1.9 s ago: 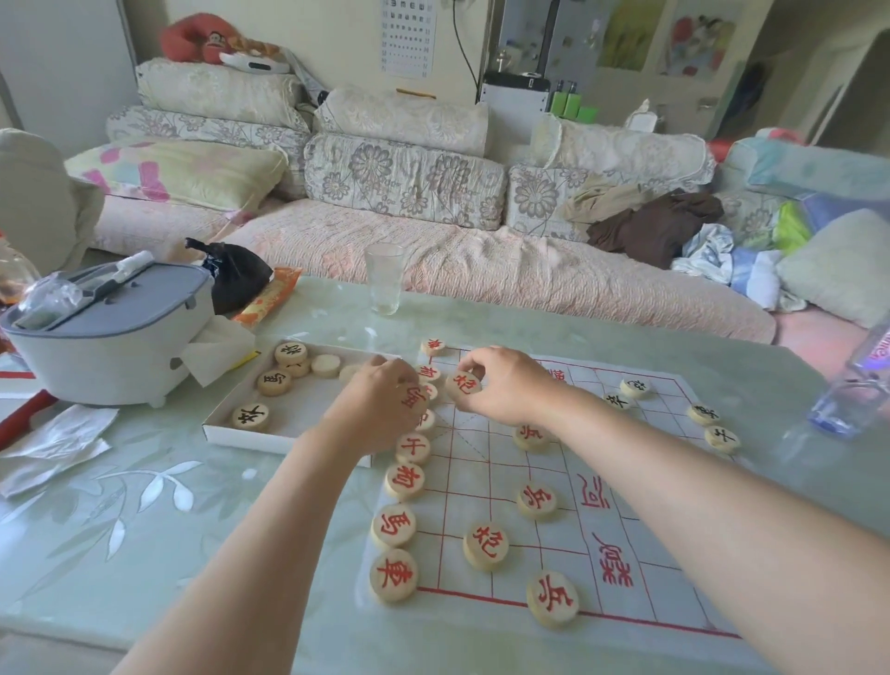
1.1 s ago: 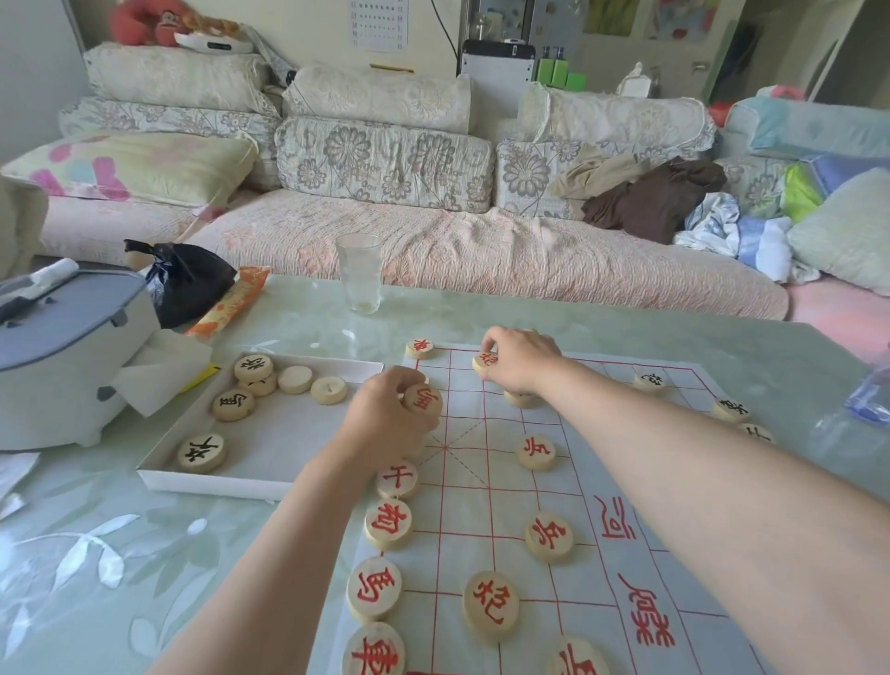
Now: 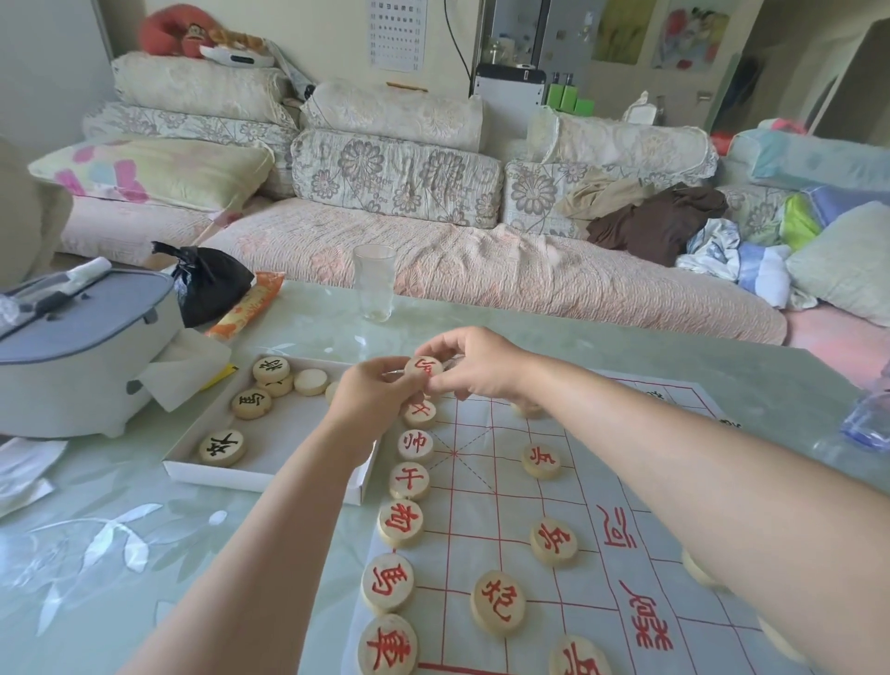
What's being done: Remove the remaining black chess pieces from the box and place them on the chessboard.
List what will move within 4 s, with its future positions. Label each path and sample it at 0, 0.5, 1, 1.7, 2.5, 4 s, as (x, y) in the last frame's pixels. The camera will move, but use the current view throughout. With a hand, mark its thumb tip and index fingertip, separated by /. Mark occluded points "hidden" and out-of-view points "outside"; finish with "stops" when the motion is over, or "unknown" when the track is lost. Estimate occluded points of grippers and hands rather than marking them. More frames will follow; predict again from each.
black chariot chess piece: (334, 391) hidden hidden (330, 394) (325, 411) (889, 497)
black soldier chess piece: (221, 447) (221, 447) (221, 447) (248, 442) (276, 438) (781, 515)
left hand: (424, 371)/(417, 365) (402, 403)/(382, 381) (398, 404)/(381, 383) (239, 421)/(259, 410) (278, 445)/(281, 406) (800, 539)/(780, 487)
right hand: (426, 387)/(417, 363) (429, 373)/(442, 361) (422, 366)/(430, 373) (324, 398)/(329, 378) (312, 420)/(317, 391) (871, 506)/(872, 485)

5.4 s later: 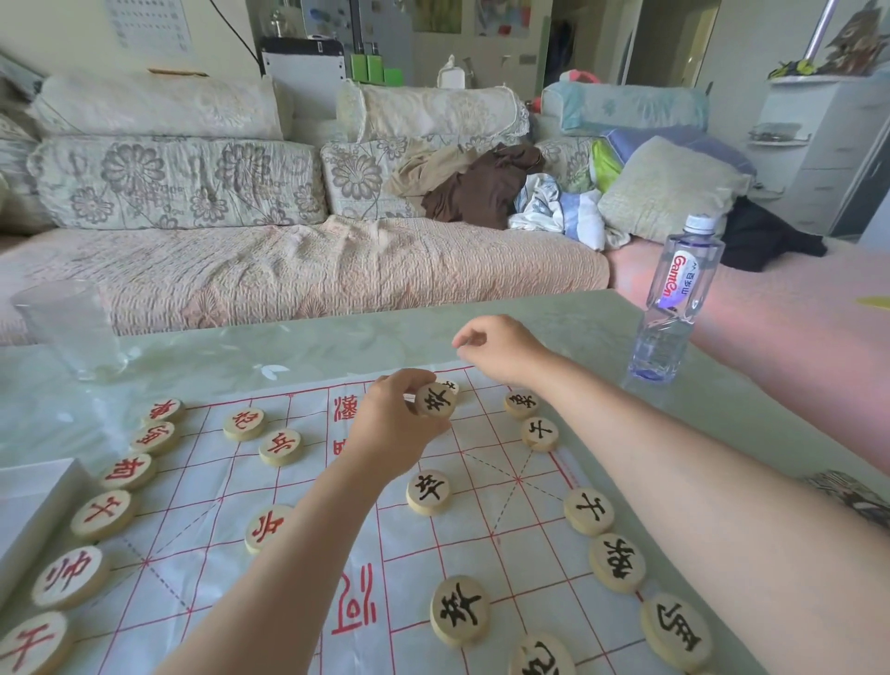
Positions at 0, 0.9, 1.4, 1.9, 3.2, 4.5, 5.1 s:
black soldier chess piece: (437, 399) (388, 360) (394, 357) (399, 355) (399, 373) stops
red soldier chess piece: outside outside outside outside outside outside (201, 448)
left hand: (446, 419)/(435, 378) (362, 379)/(355, 343) (289, 385)/(314, 360) (385, 418)/(398, 397) outside outside outside/(3, 509)
right hand: (464, 346)/(454, 346) (387, 368)/(388, 354) (367, 390)/(347, 376) (390, 370)/(387, 348) outside outside (152, 487)/(182, 418)

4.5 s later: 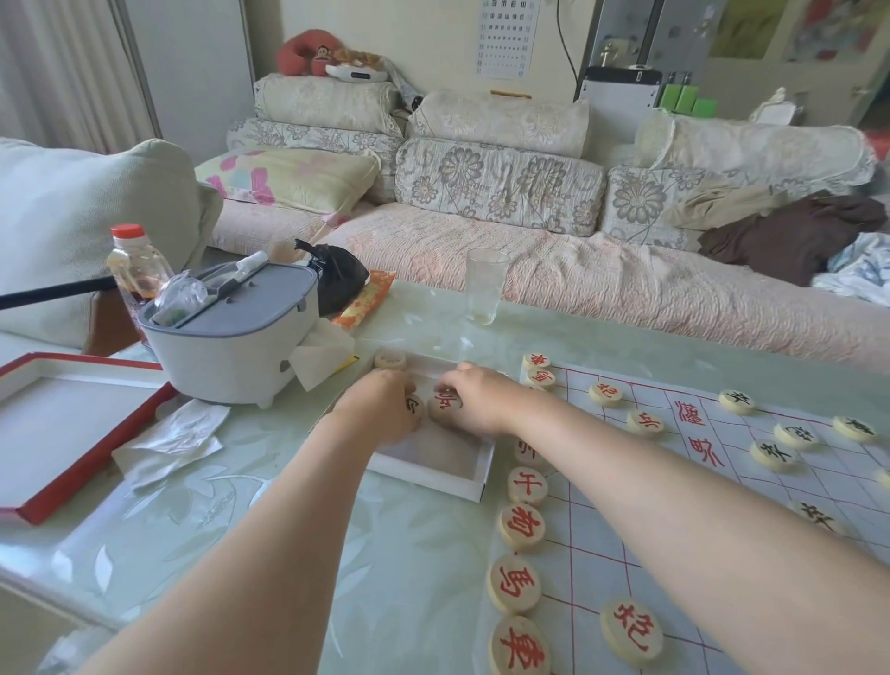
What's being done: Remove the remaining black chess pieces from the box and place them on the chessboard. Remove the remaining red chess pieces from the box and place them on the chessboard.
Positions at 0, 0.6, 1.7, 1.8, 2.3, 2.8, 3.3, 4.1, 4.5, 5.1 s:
black horse chess piece: (410, 404) (557, 407) (613, 429) (614, 429) (716, 439) (860, 458) outside (881, 450) stops
red soldier chess piece: (445, 399) (662, 401) (632, 382) stops
left hand: (415, 406)/(407, 401) (583, 427)/(571, 393) (624, 437)/(617, 405) (628, 442)/(622, 407) (753, 464)/(766, 437) outside/(884, 440) (871, 534)/(843, 487) (799, 461)/(789, 447) (547, 396)/(553, 387) (379, 405)/(380, 370)
right hand: (433, 406)/(436, 383) (666, 417)/(663, 375) (629, 381)/(640, 379) (632, 376)/(639, 379) (726, 428)/(714, 423) (872, 472)/(856, 453) outside (842, 418)/(829, 419) (607, 394)/(600, 396) (401, 386)/(391, 345)

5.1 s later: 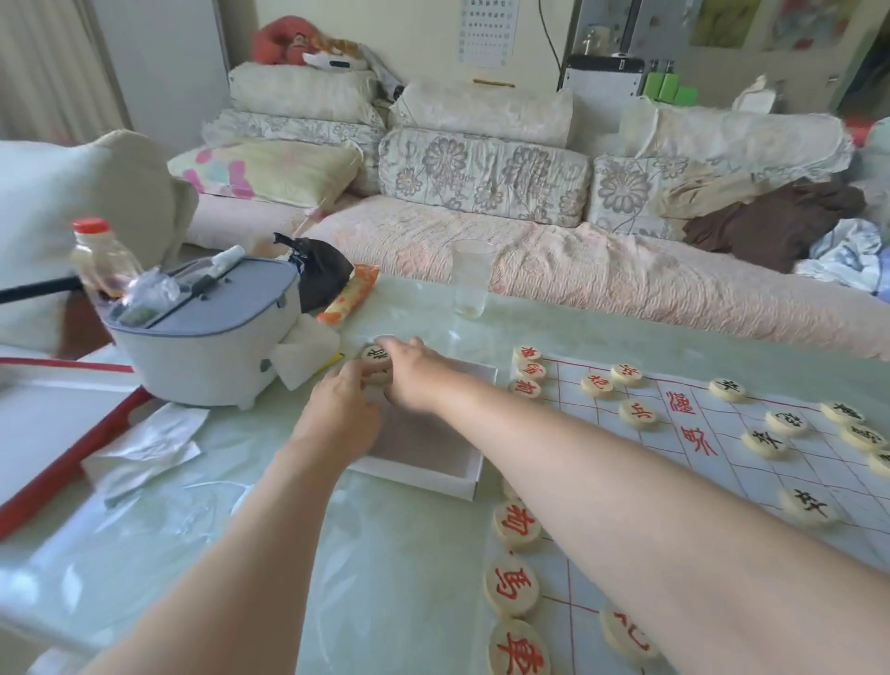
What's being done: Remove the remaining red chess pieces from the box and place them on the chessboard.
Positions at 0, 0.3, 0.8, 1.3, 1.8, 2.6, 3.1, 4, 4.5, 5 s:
black general chess piece: (375, 355) (373, 364) (399, 402) (465, 373) (738, 444) (875, 555) outside outside outside outside
black soldier chess piece: (378, 373) (376, 380) (419, 403) (508, 394) (834, 455) outside stops
left hand: (367, 403)/(367, 367) (352, 391)/(356, 352) (412, 406)/(386, 396) (493, 371)/(462, 347) (800, 476)/(765, 439) outside outside outside outside (758, 537)/(766, 536)
right hand: (390, 383)/(379, 340) (366, 379)/(364, 354) (396, 427)/(394, 363) (496, 410)/(498, 346) (839, 471)/(829, 434) outside outside outside outside (846, 645)/(798, 593)

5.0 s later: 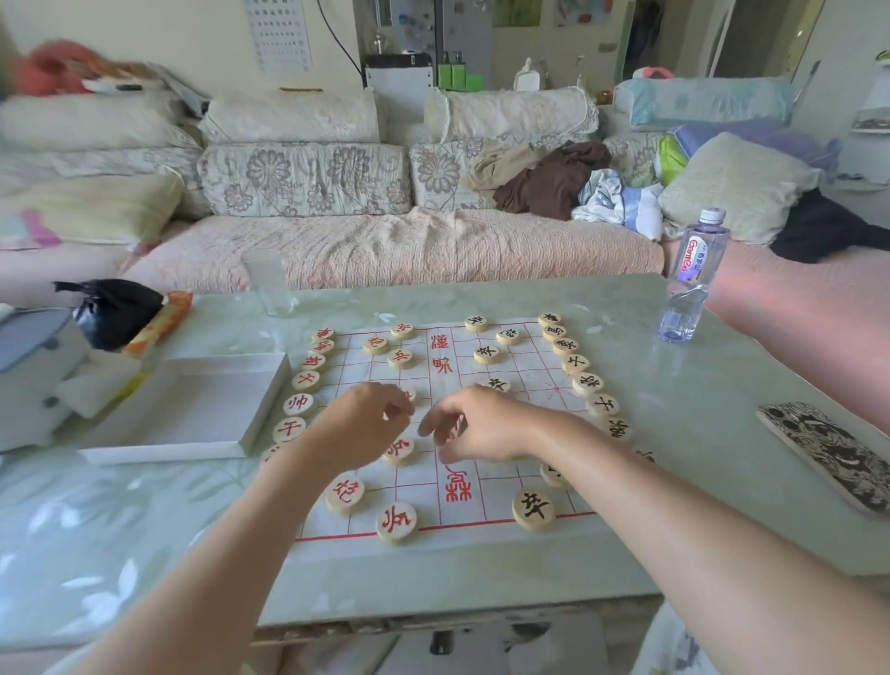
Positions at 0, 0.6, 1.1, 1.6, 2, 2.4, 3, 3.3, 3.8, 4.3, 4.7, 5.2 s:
left hand: (404, 412)/(414, 410) (353, 473)/(359, 441) (394, 455)/(392, 423) (386, 464)/(388, 432) (388, 549)/(388, 501) (375, 438)/(373, 412) (397, 400)/(390, 380) (396, 398)/(389, 374) (392, 359)/(389, 351) (389, 359)/(386, 347) (393, 358)/(395, 347) (392, 353)/(392, 341)
right hand: (438, 455)/(422, 436) (405, 451)/(410, 423) (379, 468)/(385, 433) (411, 470)/(396, 445) (400, 545)/(392, 508) (419, 422)/(409, 408) (389, 401)/(395, 386) (402, 399)/(403, 375) (408, 361)/(392, 341) (399, 363)/(395, 334) (396, 364)/(395, 353) (397, 357)/(401, 337)

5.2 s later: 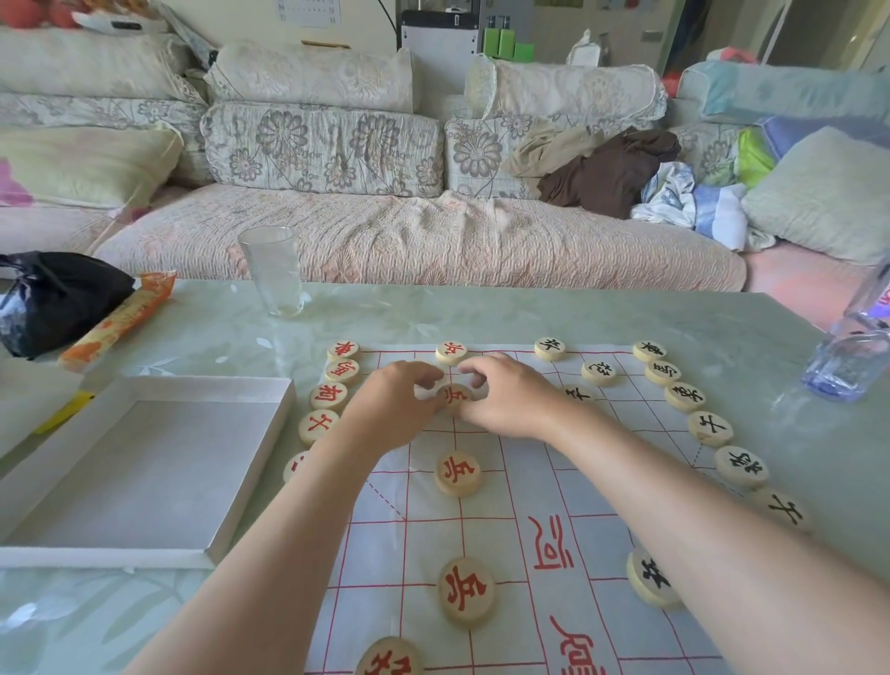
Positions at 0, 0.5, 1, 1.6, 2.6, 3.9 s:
red cannon chess piece: (417, 371) (417, 371) hidden hidden (410, 368) (397, 397)
red soldier chess piece: (451, 352) (446, 350) (454, 350) (447, 350) hidden (438, 381)
left hand: (444, 392)/(442, 372) (412, 335)/(427, 329) (428, 342)/(433, 328) (435, 349)/(436, 340) (413, 375)/(405, 348) (352, 667)/(358, 612)
right hand: (452, 400)/(455, 366) (433, 356)/(466, 345) (444, 361)/(454, 333) (440, 361)/(445, 343) (401, 384)/(416, 363) outside/(353, 620)

